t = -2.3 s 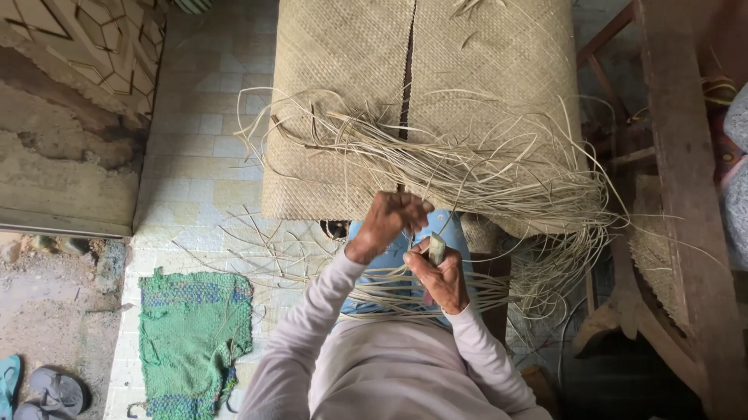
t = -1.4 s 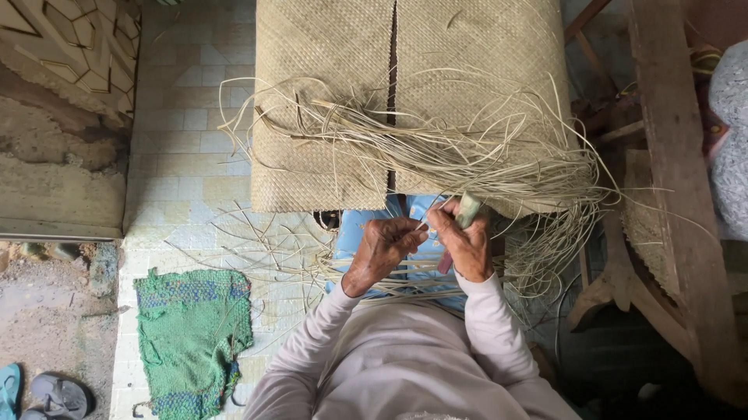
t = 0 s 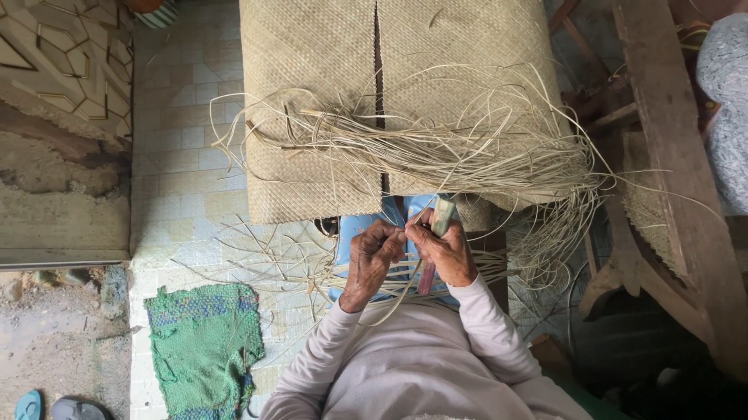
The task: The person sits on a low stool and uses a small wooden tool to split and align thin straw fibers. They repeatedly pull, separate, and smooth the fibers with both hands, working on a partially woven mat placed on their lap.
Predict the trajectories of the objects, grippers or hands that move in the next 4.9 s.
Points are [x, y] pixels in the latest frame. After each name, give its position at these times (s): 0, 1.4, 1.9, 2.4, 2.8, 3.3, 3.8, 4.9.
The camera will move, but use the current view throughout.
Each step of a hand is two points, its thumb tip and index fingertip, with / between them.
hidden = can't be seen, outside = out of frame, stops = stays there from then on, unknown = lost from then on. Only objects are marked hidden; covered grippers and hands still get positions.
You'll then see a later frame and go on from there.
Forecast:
flat wooden tool with pink end: [435, 243] [556, 225] [424, 256] [424, 260] [425, 237] [582, 211] [681, 218] [454, 245]
single thin straw strand: [406, 231] [463, 235] [404, 248] [405, 256] [410, 255] [466, 241] [489, 232] [420, 241]
left hand: [402, 231]/[406, 238] [372, 266]/[374, 271] [396, 257]/[399, 259] [399, 266]/[395, 276] [399, 265]/[402, 273] [343, 248]/[354, 249] [324, 234]/[326, 236] [393, 253]/[392, 261]
right hand: [409, 226]/[407, 229] [554, 195]/[566, 200] [400, 249]/[408, 249] [405, 257]/[416, 263] [406, 230]/[426, 238] [592, 184]/[590, 200] [693, 197]/[699, 196] [445, 216]/[436, 226]

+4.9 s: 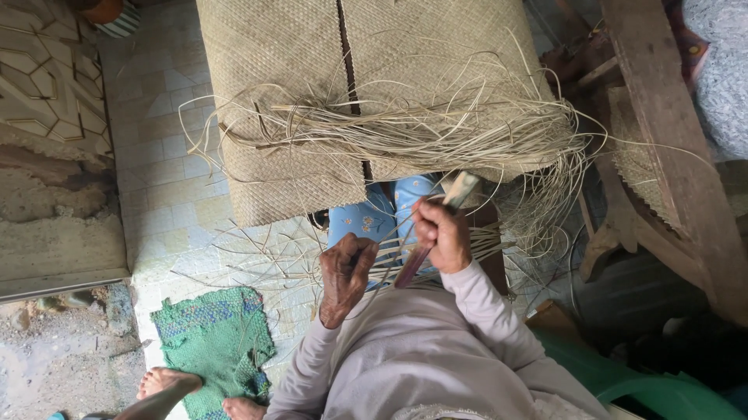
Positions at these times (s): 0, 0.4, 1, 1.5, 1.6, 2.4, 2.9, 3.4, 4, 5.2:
flat wooden tool with pink end: [436, 229] [484, 209] [581, 194] [462, 225] [420, 234] [424, 216] [513, 193] [439, 230] [460, 205] [442, 230]
single thin straw strand: [400, 229] [418, 236] [430, 199] [390, 212] [376, 239] [394, 265] [388, 214] [425, 232] [417, 244] [405, 232]
left hand: [373, 244]/[374, 253] [333, 246]/[340, 248] [255, 241]/[265, 243] [342, 250]/[347, 252] [360, 254]/[360, 257] [369, 262]/[377, 266] [242, 242]/[249, 246] [425, 236]/[425, 232] [397, 267]/[401, 276] [393, 248]/[402, 252]
right hand: [423, 200]/[416, 212] [485, 176]/[482, 175] [598, 160]/[593, 165] [443, 201]/[432, 214] [390, 238]/[397, 235] [401, 195]/[422, 208] [511, 162]/[513, 192] [416, 205]/[443, 226] [448, 175]/[458, 204] [418, 218]/[418, 225]

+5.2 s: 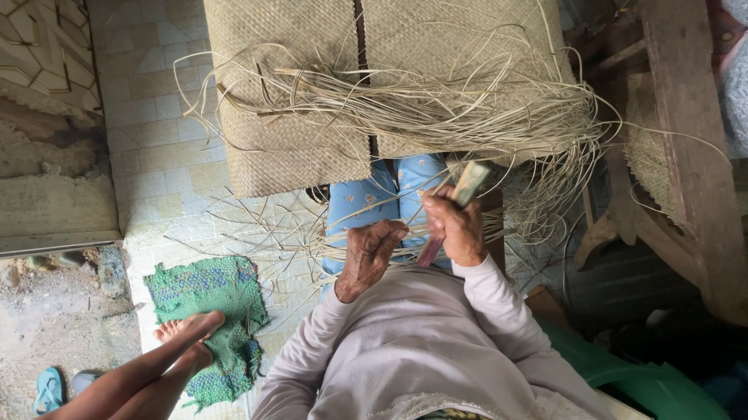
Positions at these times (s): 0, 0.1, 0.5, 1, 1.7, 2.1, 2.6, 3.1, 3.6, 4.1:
flat wooden tool with pink end: [452, 212] [469, 203] [517, 185] [620, 165] [411, 214] [470, 168] [568, 183] [511, 194] [484, 195] [550, 166]
single thin straw strand: [414, 212] [420, 212] [433, 197] [452, 175] [387, 201] [425, 204] [360, 213] [411, 212] [432, 214] [431, 180]
left hand: [401, 228]/[410, 233] [399, 229]/[406, 233] [369, 226]/[376, 228] [300, 213]/[309, 219] [397, 228]/[394, 228] [386, 241]/[392, 243] [83, 273]/[71, 282] [314, 212]/[318, 194] [411, 230]/[419, 230] [323, 219]/[332, 219]
right hand: [429, 199]/[428, 205] [444, 187]/[443, 192] [493, 161]/[500, 165] [614, 138]/[620, 138] [392, 204]/[405, 202] [463, 139]/[464, 170] [580, 151]/[570, 188] [489, 178]/[486, 178] [462, 177]/[451, 185] [530, 134]/[524, 136]

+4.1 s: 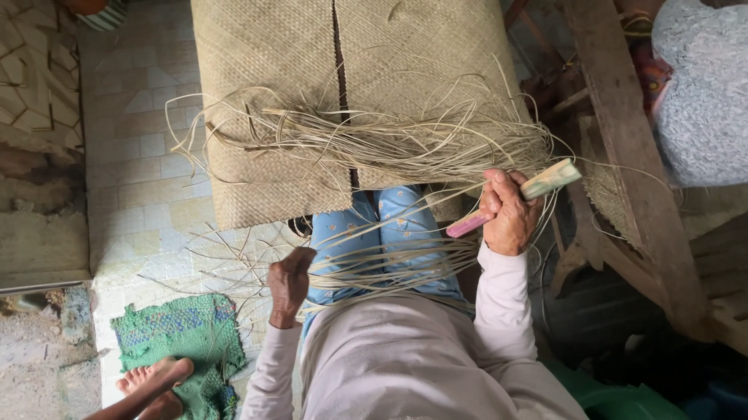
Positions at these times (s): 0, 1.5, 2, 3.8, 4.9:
flat wooden tool with pink end: [513, 199] [407, 268] [539, 195] hidden [413, 246]
single thin straw strand: [409, 213] [378, 258] [413, 253] [469, 196] [353, 208]
left hand: [307, 253]/[316, 253] [377, 273]/[377, 273] [288, 294]/[288, 274] [339, 253]/[342, 258] [343, 228]/[344, 227]
right hand: [493, 172]/[489, 173] [378, 260]/[387, 257] [550, 174]/[530, 184] unknown

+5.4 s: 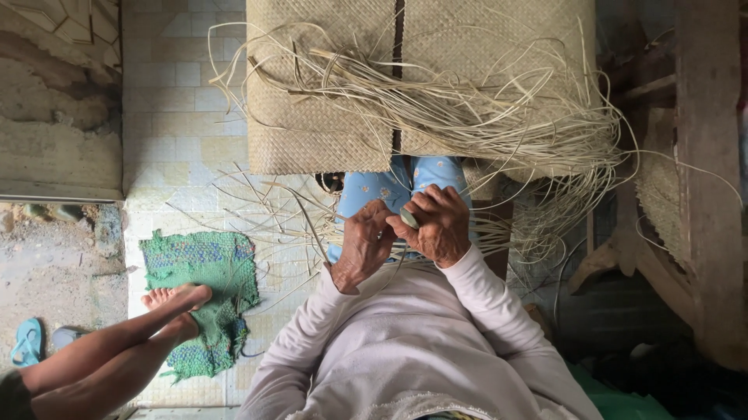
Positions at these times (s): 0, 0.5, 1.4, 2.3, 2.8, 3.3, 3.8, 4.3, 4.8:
flat wooden tool with pink end: [410, 222] [524, 172] [439, 210] [439, 220] [459, 193] [462, 199] [469, 196] [584, 197] [461, 272]
single thin straw strand: [389, 229] [440, 204] [420, 217] [409, 227] [415, 226] [425, 209] [435, 231] [429, 218] [424, 250]
left hand: [397, 221]/[398, 227] [372, 214]/[374, 221] [434, 228]/[428, 242] [400, 231]/[401, 242] [382, 235]/[389, 238] [415, 215]/[406, 199] [419, 260]/[421, 269] [262, 242]/[287, 245] [431, 261]/[437, 264]
right hand: [389, 217]/[411, 217] [516, 144]/[529, 157] [413, 190]/[438, 205] [420, 202]/[424, 206] [447, 169]/[459, 188] [443, 176]/[462, 193] [451, 174]/[470, 197] [585, 172]/[580, 186] [424, 276]/[424, 249]

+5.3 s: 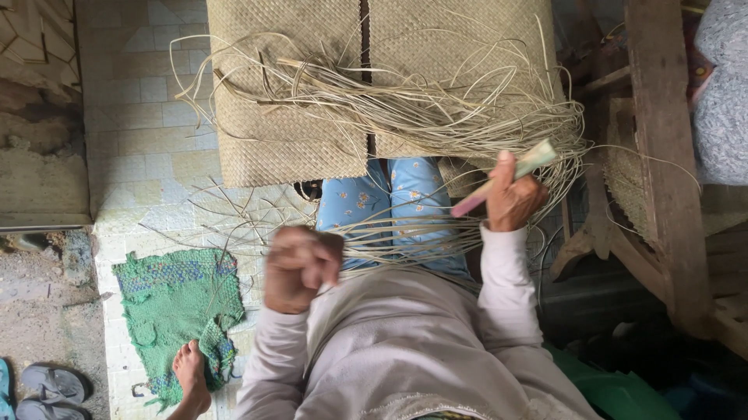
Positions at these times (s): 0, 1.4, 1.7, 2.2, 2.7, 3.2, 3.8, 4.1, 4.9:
flat wooden tool with pink end: [504, 180] [445, 200] [425, 195] [510, 178] [441, 203] [408, 208] [442, 194] [417, 216] [427, 204]
single thin straw strand: [409, 228] [409, 211] [395, 208] [421, 192] [397, 204] [389, 215] [406, 211] [403, 223] [411, 214]
left hand: [311, 256]/[322, 254] [388, 208]/[378, 207] [381, 209]/[392, 206] [358, 223]/[361, 226] [374, 216]/[376, 221] [386, 226]/[387, 236] [400, 227]/[392, 206] [407, 230]/[405, 241] [410, 216]/[407, 228]
right hand: [506, 155]/[493, 183] [432, 205]/[438, 209] [405, 195]/[409, 207] [491, 156]/[489, 171] [419, 185]/[418, 190] [390, 196]/[409, 204] [421, 186]/[440, 193] [398, 201]/[420, 212] [404, 187]/[429, 205]

